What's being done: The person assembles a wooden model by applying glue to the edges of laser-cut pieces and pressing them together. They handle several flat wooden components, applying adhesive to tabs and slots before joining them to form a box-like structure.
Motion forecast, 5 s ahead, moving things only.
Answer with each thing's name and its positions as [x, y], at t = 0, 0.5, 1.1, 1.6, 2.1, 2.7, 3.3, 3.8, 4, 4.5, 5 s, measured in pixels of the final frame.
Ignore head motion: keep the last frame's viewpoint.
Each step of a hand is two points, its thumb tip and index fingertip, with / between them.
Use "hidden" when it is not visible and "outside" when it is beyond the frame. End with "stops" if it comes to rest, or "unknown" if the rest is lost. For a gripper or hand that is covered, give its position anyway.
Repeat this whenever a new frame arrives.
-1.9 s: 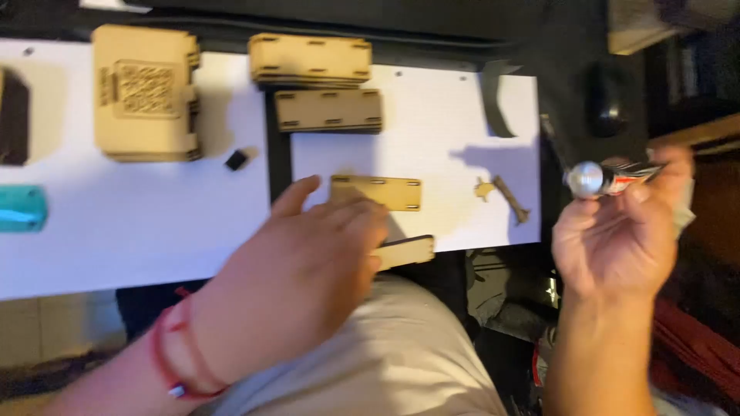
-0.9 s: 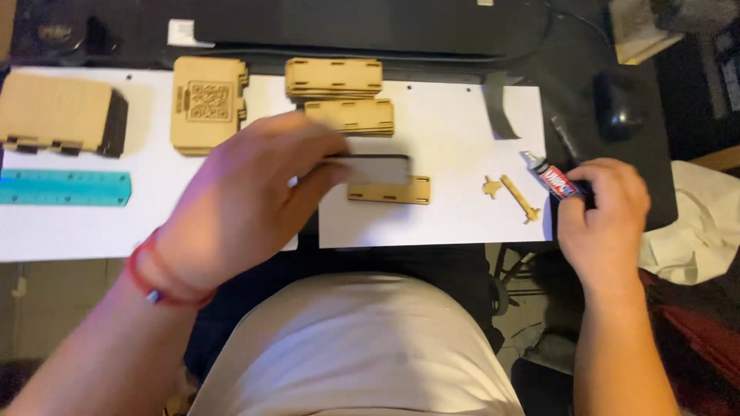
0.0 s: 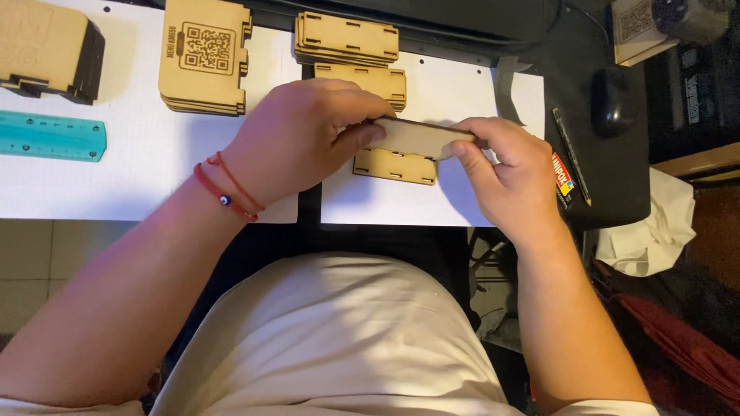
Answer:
tabbed wooden panel with plain back: [421, 139] [419, 138] [428, 144] [417, 143] [403, 141] [404, 141] [384, 128] [358, 128] [367, 130] [382, 136] [401, 135]
left hand: [379, 127]/[380, 127] [376, 126]/[386, 119] [352, 158]/[336, 176] [359, 202]/[353, 189] [360, 204]/[357, 179] [358, 203]/[355, 183] [360, 204]/[354, 188] [357, 203]/[354, 183] [358, 204]/[353, 185] [359, 204]/[355, 180] [359, 204]/[361, 173]
right hand: [458, 143]/[456, 133] [457, 143]/[456, 132] [470, 147]/[469, 137] [461, 146]/[460, 133] [446, 140]/[444, 132] [450, 142]/[447, 134] [425, 145]/[433, 132] [401, 140]/[402, 129] [409, 140]/[411, 133] [425, 146]/[426, 135] [444, 149]/[448, 138]

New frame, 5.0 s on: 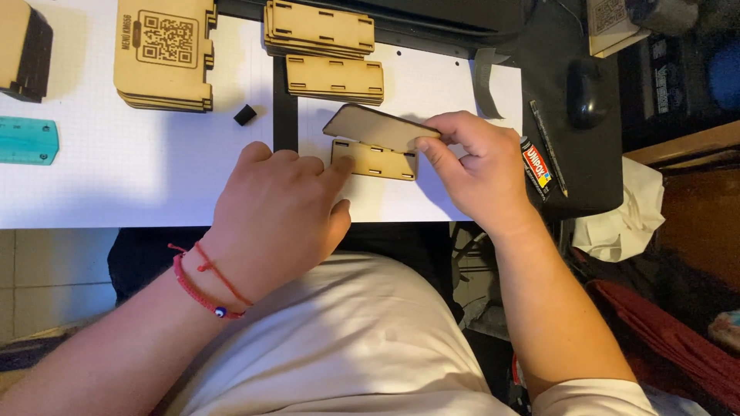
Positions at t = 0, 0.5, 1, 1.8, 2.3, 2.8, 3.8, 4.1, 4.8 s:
tabbed wooden panel with plain back: [379, 128] [398, 131] [408, 124] [388, 137] [381, 138] [393, 140] [389, 140] [387, 137] [382, 137]
left hand: [338, 200]/[339, 168] [337, 200]/[337, 172] [339, 199]/[332, 182] [336, 198]/[328, 185] [336, 200]/[334, 179] [379, 156]/[382, 112] [372, 140]/[356, 138] [354, 134]/[353, 138] [356, 139]/[351, 139]
right hand: [423, 141]/[426, 130] [440, 143]/[445, 133] [448, 137]/[458, 127] [428, 145]/[431, 136] [437, 143]/[413, 122] [435, 143]/[412, 122] [431, 145]/[412, 127] [393, 160]/[382, 112] [383, 151]/[404, 142]

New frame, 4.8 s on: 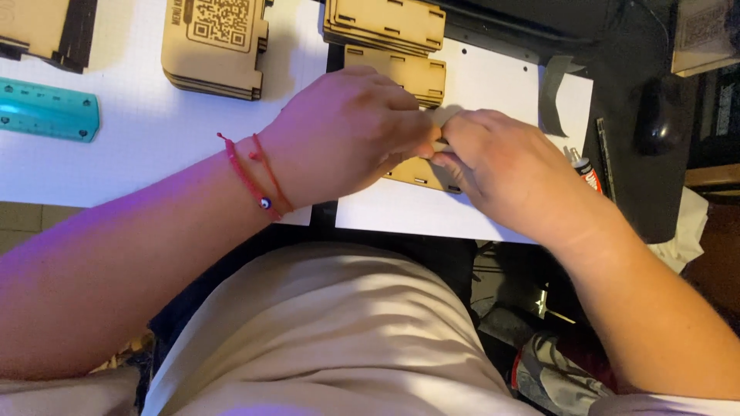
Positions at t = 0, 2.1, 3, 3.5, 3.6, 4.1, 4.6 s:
black Unipox glue tube: [589, 178] hidden [585, 191] [619, 180] [625, 178] [589, 344] [534, 351]
tabbed wooden panel engraved KM 656: [28, 21] outside [44, 36] [73, 71] [99, 103] [347, 238] [394, 267]
left hand: [409, 146]/[404, 146] outside unknown
right hand: [435, 160]/[459, 153] [523, 213]/[524, 190] [617, 219]/[621, 203] unknown

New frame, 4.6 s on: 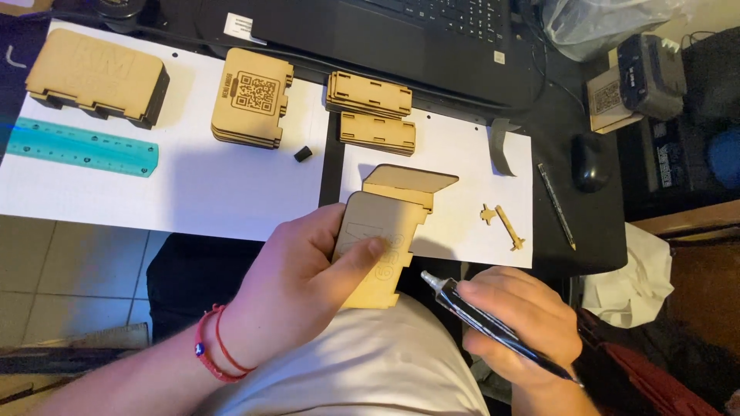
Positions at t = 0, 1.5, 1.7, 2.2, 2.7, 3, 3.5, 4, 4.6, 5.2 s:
black Unipox glue tube: [495, 327] [479, 319] [487, 320] [487, 319] [515, 296] [522, 290] [565, 297] [476, 353] [495, 335] [542, 332]
tabbed wooden panel engraved KM 656: [376, 251] [379, 260] [382, 261] [381, 261] [383, 271] [382, 273] [380, 266] [390, 246] stops
left hand: [376, 242]/[365, 260] [383, 252]/[364, 272] [383, 252]/[380, 265] [385, 252]/[385, 263] [385, 262]/[396, 263] [383, 264]/[391, 270] [382, 257]/[381, 268] [389, 234]/[386, 245] [391, 235]/[384, 247] [390, 243]/[394, 238]
right hand: [470, 344]/[466, 287] [455, 331]/[453, 287] [461, 327]/[459, 282] [460, 324]/[460, 282] [477, 298]/[480, 257] [482, 296]/[481, 253] [524, 300]/[519, 257] [443, 365]/[442, 317] [457, 350]/[458, 301] [516, 339]/[509, 290]

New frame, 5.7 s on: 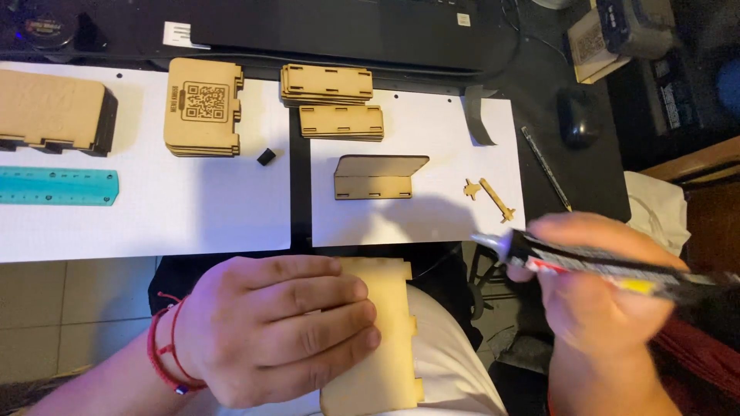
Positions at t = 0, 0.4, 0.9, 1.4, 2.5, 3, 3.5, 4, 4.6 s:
black Unipox glue tube: [607, 272] [518, 279] [516, 264] [513, 268] [532, 308] [529, 309] [527, 305] [555, 338] [530, 341]
tabbed wooden panel engraved KM 656: [364, 335] [365, 338] [364, 344] [361, 343] [361, 334] [361, 334] [357, 334] [351, 318] [353, 307]
left hand: [338, 355]/[375, 339] [337, 362]/[376, 347] [334, 373]/[375, 355] [335, 372]/[374, 354] [332, 357]/[371, 341] [327, 361]/[371, 343] [323, 360]/[367, 341] [328, 334]/[360, 321] [326, 324]/[359, 313]
right hand: [569, 282]/[545, 229] [482, 290]/[465, 257] [483, 275]/[463, 246] [478, 277]/[456, 251] [494, 325]/[469, 287] [489, 326]/[465, 290] [484, 323]/[462, 287] [533, 356]/[499, 319] [487, 360]/[462, 318]

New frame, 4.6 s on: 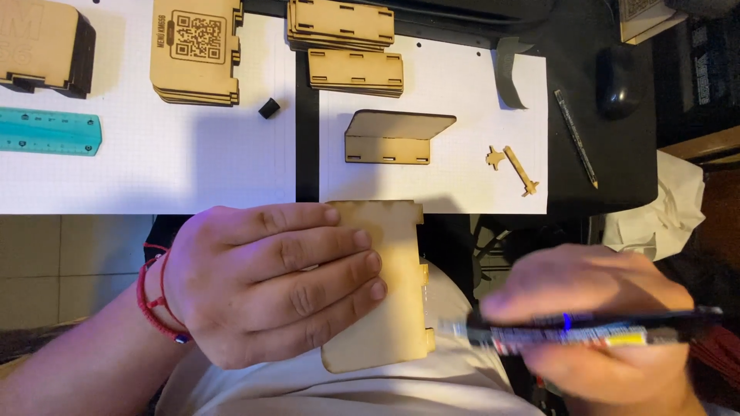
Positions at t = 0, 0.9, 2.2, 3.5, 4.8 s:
black Unipox glue tube: [572, 332] [561, 343] [589, 282] [616, 191] [532, 159]
tabbed wooden panel engraved KM 656: [372, 284] [372, 280] [399, 277] [312, 146] [229, 152]
left hand: [342, 303]/[379, 291] [342, 299]/[379, 288] [374, 275]/[401, 268] [345, 162]/[338, 158] [250, 167]/[221, 120]
right hand: [521, 349]/[490, 300] [505, 361]/[485, 310] [607, 323]/[553, 279] [673, 209]/[610, 170] [554, 170]/[549, 172]

